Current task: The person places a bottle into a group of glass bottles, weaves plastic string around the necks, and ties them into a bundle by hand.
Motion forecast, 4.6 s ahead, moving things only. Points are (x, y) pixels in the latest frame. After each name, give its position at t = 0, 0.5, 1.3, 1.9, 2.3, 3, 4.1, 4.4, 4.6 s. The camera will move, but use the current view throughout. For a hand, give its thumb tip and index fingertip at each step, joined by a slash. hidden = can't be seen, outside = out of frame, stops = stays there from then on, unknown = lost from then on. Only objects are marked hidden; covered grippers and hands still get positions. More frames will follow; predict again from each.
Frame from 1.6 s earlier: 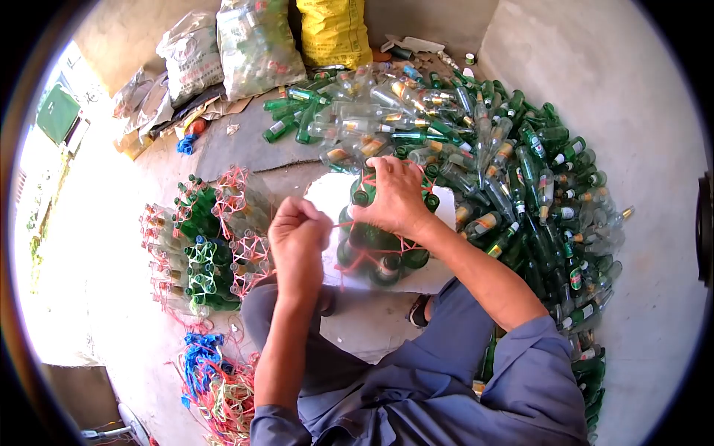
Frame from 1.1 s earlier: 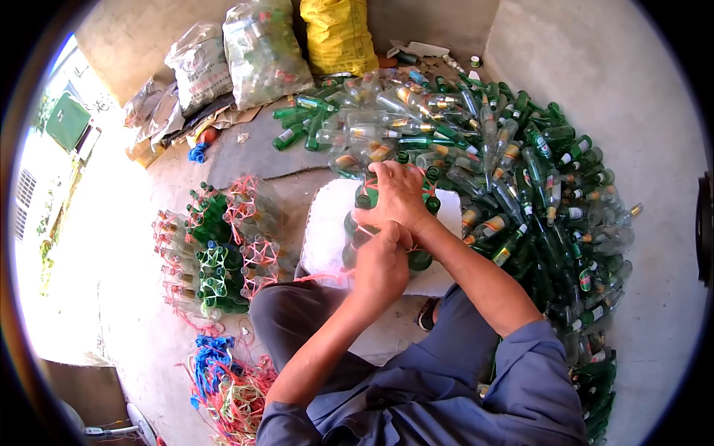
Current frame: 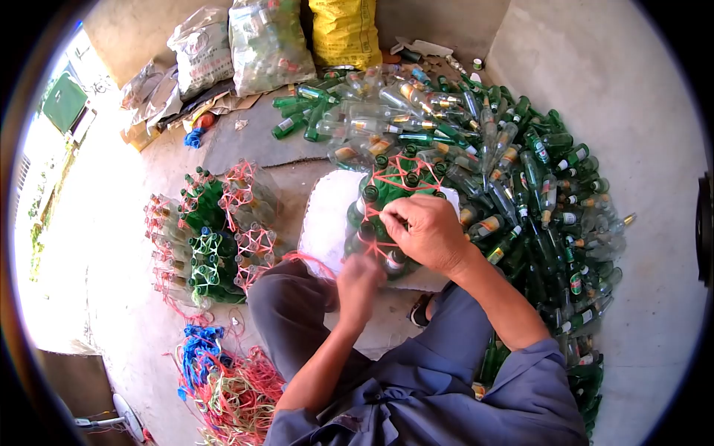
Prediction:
left hand: (374, 267)/(374, 271) (375, 258)/(375, 264) (381, 256)/(364, 261) (376, 255)/(360, 264) (359, 266)/(347, 274) (374, 258)/(350, 235) (377, 247)/(360, 232) stops
right hand: (385, 222)/(390, 213) (392, 243)/(388, 245) (391, 244)/(384, 247) (386, 246)/(383, 242) (387, 252)/(389, 243) (380, 246)/(385, 240) (377, 264)/(393, 241) (369, 270)/(393, 242) (368, 269)/(392, 238)

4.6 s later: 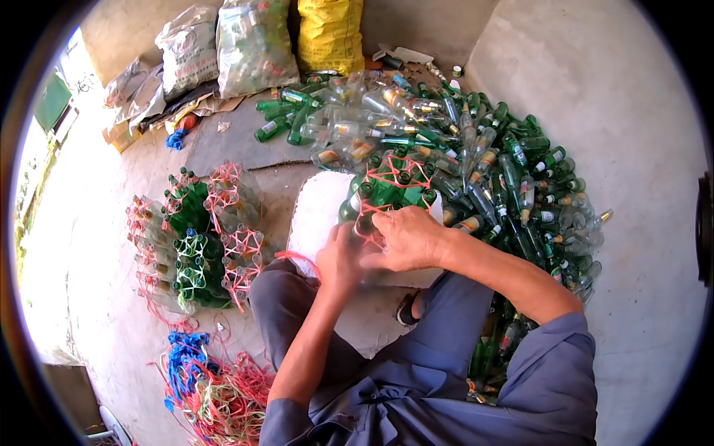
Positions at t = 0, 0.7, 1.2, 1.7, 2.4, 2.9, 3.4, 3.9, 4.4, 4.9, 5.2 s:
red plastic string: (360, 233) (363, 232) (372, 239) (378, 231) (381, 234) (380, 233) (367, 241) (367, 248) (365, 254) (367, 255) (373, 257)
left hand: (370, 245)/(353, 225) (365, 245)/(349, 224) (363, 254)/(359, 255) (368, 252)/(366, 251) (372, 261)/(371, 260) (376, 259)/(374, 267) (341, 256)/(344, 274) (362, 268)/(365, 283) (354, 269)/(356, 286) (354, 273)/(356, 292) (362, 278)/(364, 295)
right hand: (366, 262)/(387, 232) (388, 241)/(391, 232) (403, 225)/(403, 220) (405, 204)/(403, 199) (417, 208)/(415, 206) (409, 211)/(406, 206) (410, 210)/(407, 202) (384, 249)/(386, 197) (384, 243)/(395, 195) (381, 235)/(395, 193) (383, 234)/(394, 195)

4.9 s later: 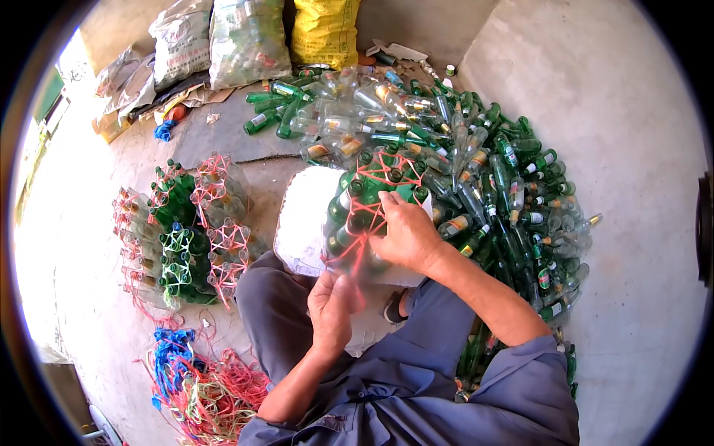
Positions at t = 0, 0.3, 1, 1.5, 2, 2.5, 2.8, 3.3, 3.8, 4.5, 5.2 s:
red plastic string: (358, 254) (364, 257) (376, 274) (374, 272) (384, 267) (402, 257) (404, 256) (397, 231) (382, 223) (379, 222) (374, 225)
left hand: (345, 273)/(346, 292) (353, 278)/(355, 295) (375, 308)/(381, 308) (358, 305)/(362, 299) (369, 248)/(384, 234) (376, 234)/(378, 234) (375, 229)/(376, 230) (376, 222)/(374, 225) stops
right hand: (372, 233)/(387, 191) (374, 233)/(386, 193) (391, 269)/(396, 261) (373, 266)/(367, 270) (382, 257)/(385, 266) (405, 241)/(405, 254) (405, 251)/(407, 263) (400, 227)/(401, 233) (384, 207)/(389, 221) (395, 222)/(394, 223) (390, 222)/(392, 222)

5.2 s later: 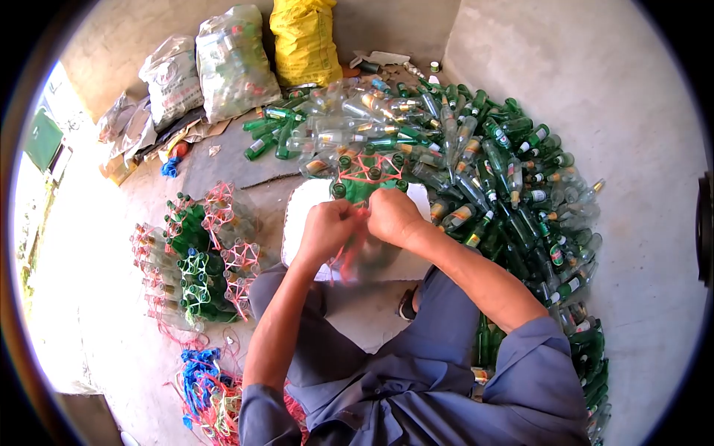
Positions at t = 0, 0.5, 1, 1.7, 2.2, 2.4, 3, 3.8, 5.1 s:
right hand: (374, 216)/(377, 216) (368, 218)/(373, 216) (364, 222)/(362, 223) (365, 226)/(358, 227) (365, 224)/(362, 225) (370, 226)/(367, 221) (365, 228)/(369, 222) (357, 223)/(367, 225) (368, 215)/(371, 220)

